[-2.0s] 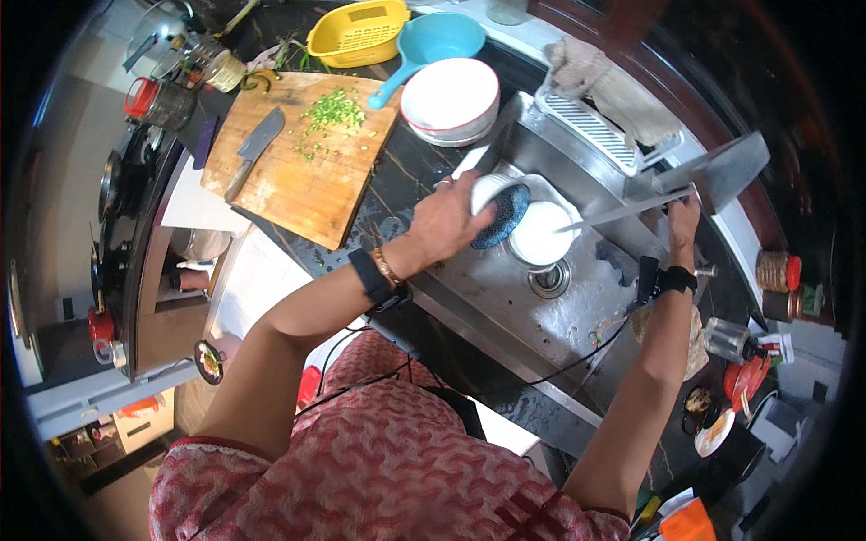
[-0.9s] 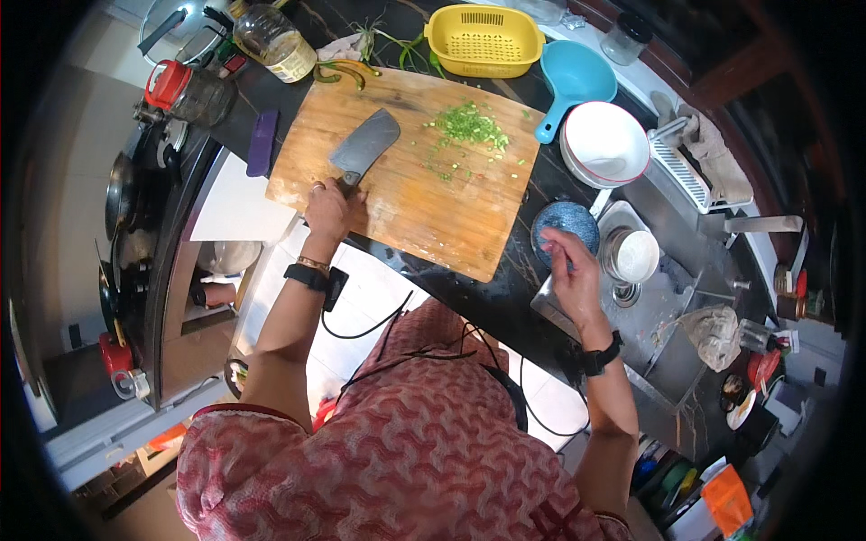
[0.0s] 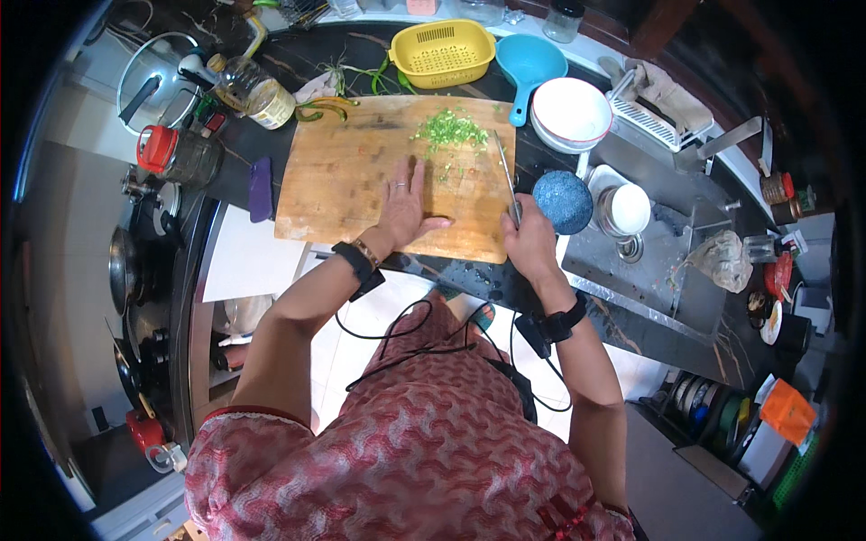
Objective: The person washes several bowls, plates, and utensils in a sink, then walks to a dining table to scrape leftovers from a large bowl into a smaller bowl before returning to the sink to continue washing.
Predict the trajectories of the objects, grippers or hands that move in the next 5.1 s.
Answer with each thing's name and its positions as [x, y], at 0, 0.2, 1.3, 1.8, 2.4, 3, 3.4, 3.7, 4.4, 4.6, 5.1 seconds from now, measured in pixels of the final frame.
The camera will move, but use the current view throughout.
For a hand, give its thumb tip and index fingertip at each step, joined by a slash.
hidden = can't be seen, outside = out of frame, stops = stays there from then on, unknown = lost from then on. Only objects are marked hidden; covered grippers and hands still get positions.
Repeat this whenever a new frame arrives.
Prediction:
cleaver with wooden handle: [507, 176] [502, 159] [493, 146] [504, 182] [477, 175] [484, 186] [561, 218] [588, 233] [586, 215] [592, 226] [608, 252]
chopped green peppers: [452, 131] [452, 131] [452, 131] [464, 154] [471, 149] [477, 154] [562, 183] [581, 201] [557, 212] stops
left hand: [453, 220]/[429, 168] [452, 182]/[412, 135] [444, 194]/[434, 133] [467, 162]/[470, 127] [485, 157]/[481, 134] [490, 154]/[489, 141] [573, 185]/[573, 173] [590, 203]/[590, 192] [590, 168]/[594, 160] [594, 259]/[606, 223] [591, 260]/[593, 205]
right hand: [509, 215]/[518, 201] [505, 204]/[517, 184] [498, 204]/[509, 172] [498, 219]/[500, 215] [470, 195]/[469, 197] [472, 202]/[474, 206] [545, 234]/[548, 238] [574, 252]/[575, 257] [590, 261]/[599, 243] [593, 267]/[596, 246] [624, 278]/[624, 265]

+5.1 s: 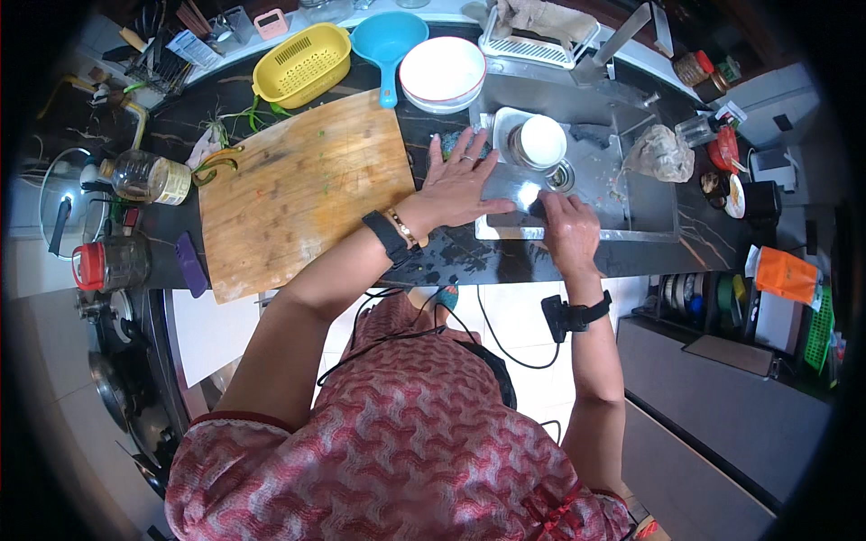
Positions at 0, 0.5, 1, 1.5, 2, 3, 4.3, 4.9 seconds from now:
cleaver with wooden handle: [521, 193] [530, 155] [400, 180] [351, 200] [477, 208] [396, 207] [370, 191] [370, 191]
bunch of long green chili peppers: [215, 164] [215, 164] [215, 164] [215, 164] [215, 164] [216, 164] [246, 90] [216, 93]
left hand: [509, 207]/[493, 151] [386, 136]/[388, 140] [342, 183]/[342, 163] [339, 165]/[332, 148] [464, 138]/[467, 110] [226, 167]/[230, 145] [249, 100]/[240, 105] [222, 99]/[210, 104]
right hand: [550, 211]/[545, 199] [539, 210]/[551, 200] [411, 212]/[416, 217] [348, 219]/[354, 222] [467, 219]/[471, 219] [430, 240]/[433, 232] [389, 220]/[394, 221] [389, 220]/[394, 224]

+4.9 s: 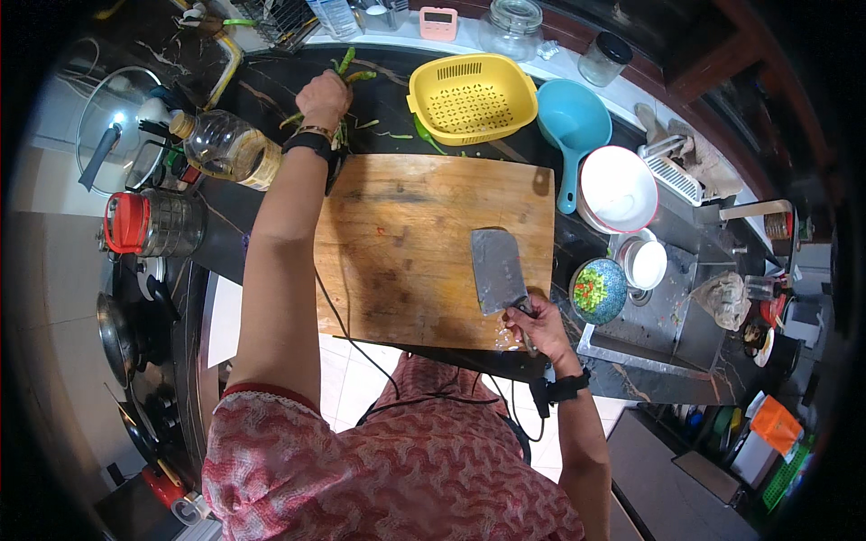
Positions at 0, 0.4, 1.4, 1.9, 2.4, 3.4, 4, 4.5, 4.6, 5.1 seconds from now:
blue patterned bowl: [597, 289] [597, 289] [597, 289] [586, 293] [500, 142] [491, 99] stops
chopped green peppers: [589, 289] [589, 289] [589, 289] [582, 295] [504, 154] hidden hidden hidden hidden hidden
bunch of long green chili peppers: [344, 74] [408, 110] [481, 110] [509, 86] stops
red-rimmed white bowl: [620, 188] [620, 188] [620, 188] [620, 188] [620, 188] [620, 188] [601, 180] [676, 248] [678, 254] [692, 267]
large white bowl: [598, 223] [598, 223] [598, 223] [598, 223] [598, 223] [598, 223] [590, 206] [627, 234] [633, 239] [661, 263]
left hand: [350, 86]/[331, 84] [420, 121]/[403, 124] [479, 86]/[469, 65] [563, 274]/[542, 271] [473, 139]/[477, 141] [587, 226]/[569, 242] [579, 204]/[571, 190] [645, 263]/[633, 248] [648, 267]/[640, 256] [689, 253]/[663, 229]
right hand: [509, 311]/[512, 315] [510, 312]/[512, 315] [621, 313]/[635, 301] [599, 318]/[595, 308] [598, 299]/[592, 285] [719, 265]/[721, 258] [715, 214]/[719, 190] [709, 228]/[725, 214] [709, 245]/[697, 232] [671, 285]/[665, 267]

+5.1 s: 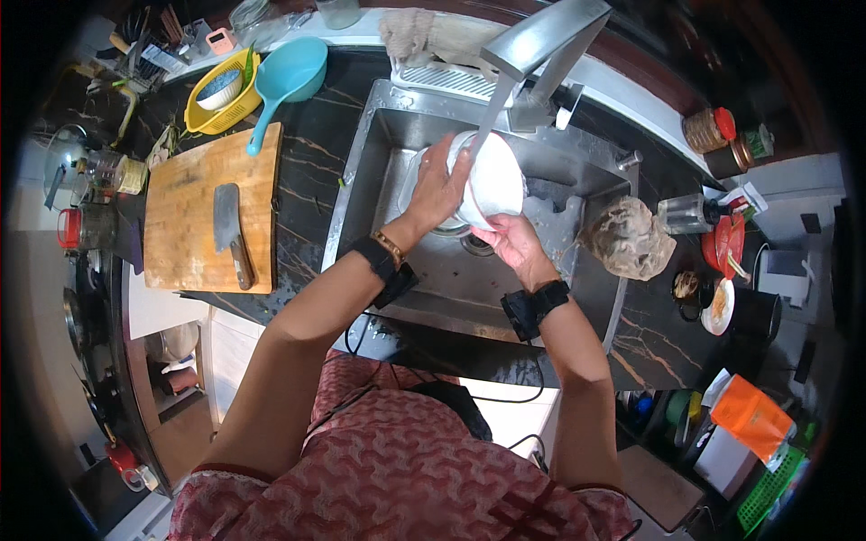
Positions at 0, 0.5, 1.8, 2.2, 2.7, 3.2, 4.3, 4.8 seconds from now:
red-rimmed white bowl: [492, 180] [507, 193] [492, 200] [463, 181] [489, 167] [467, 171] [370, 165] [337, 155]
large white bowl: [463, 189] [467, 164] [421, 160] [361, 159] [355, 179] [354, 176] [256, 177] [245, 179]
left hand: [468, 159]/[440, 143] [465, 178]/[448, 177] [431, 143]/[389, 135] [352, 143]/[317, 140] [337, 161]/[317, 163] [340, 160]/[315, 159] [232, 170]/[219, 173] [189, 186]/[211, 175]
right hand: [491, 217]/[488, 197] [511, 229]/[503, 214] [520, 221]/[532, 187] [467, 206]/[465, 192] [476, 188]/[461, 186] [472, 198]/[450, 194] [393, 196]/[377, 204] [331, 182]/[334, 183]

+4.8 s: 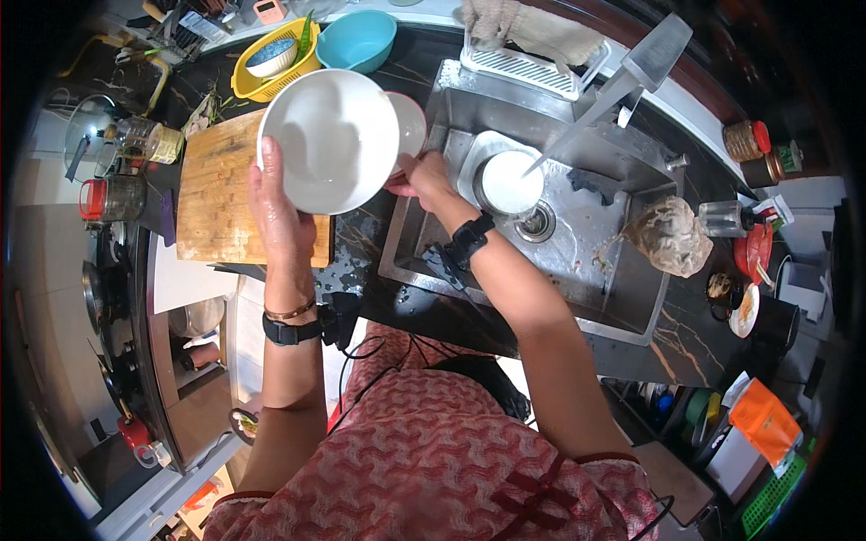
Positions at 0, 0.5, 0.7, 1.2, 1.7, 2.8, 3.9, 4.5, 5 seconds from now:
red-rimmed white bowl: [409, 130] [359, 122] stops
large white bowl: [329, 141] [443, 136] [509, 148] [526, 170] [529, 160] [523, 157] [544, 164] [540, 163] [524, 173]
left hand: [264, 141]/[282, 134] [393, 125]/[408, 126] [477, 137]/[468, 135] [513, 176]/[535, 152] [516, 204]/[523, 183] [518, 150]/[530, 151] [523, 219]/[535, 195] [506, 164]/[503, 143] [483, 162]/[475, 152]
right hand: [399, 156]/[399, 158] [529, 145]/[477, 137] [543, 158]/[523, 150] [555, 168]/[563, 152] [555, 158]/[565, 148] [547, 173]/[566, 157] [546, 201]/[554, 176] [543, 181]/[548, 172] [556, 174]/[564, 152]

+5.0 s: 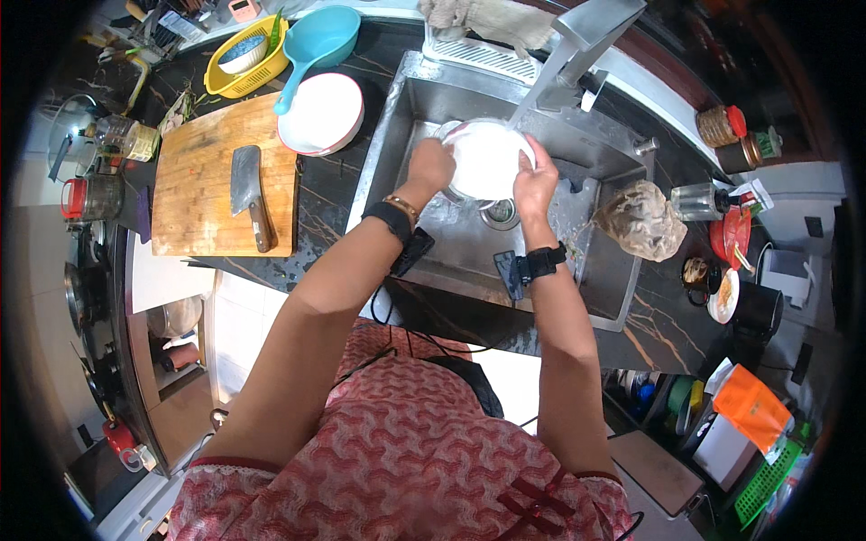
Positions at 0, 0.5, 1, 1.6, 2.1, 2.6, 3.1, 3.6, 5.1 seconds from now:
large white bowl: [487, 160] [487, 151] [369, 74] [321, 105] stops
small white bowl: hidden hidden [483, 172] [475, 167] [485, 154] [507, 156] [483, 165] [366, 194] [331, 196]
left hand: [444, 149]/[437, 141] [446, 167]/[432, 151] [336, 102]/[343, 106] [286, 121]/[288, 152] [372, 126]/[347, 115] [477, 163]/[487, 128] [449, 171]/[446, 165] [342, 204]/[345, 206] [305, 219]/[291, 209]
right hand: [519, 159]/[526, 137] [488, 179]/[489, 169] [503, 190]/[519, 189] [498, 178]/[502, 160] [483, 179]/[488, 168] [516, 165]/[527, 142] [485, 176]/[485, 174] [496, 184]/[514, 182] [511, 172]/[516, 173]

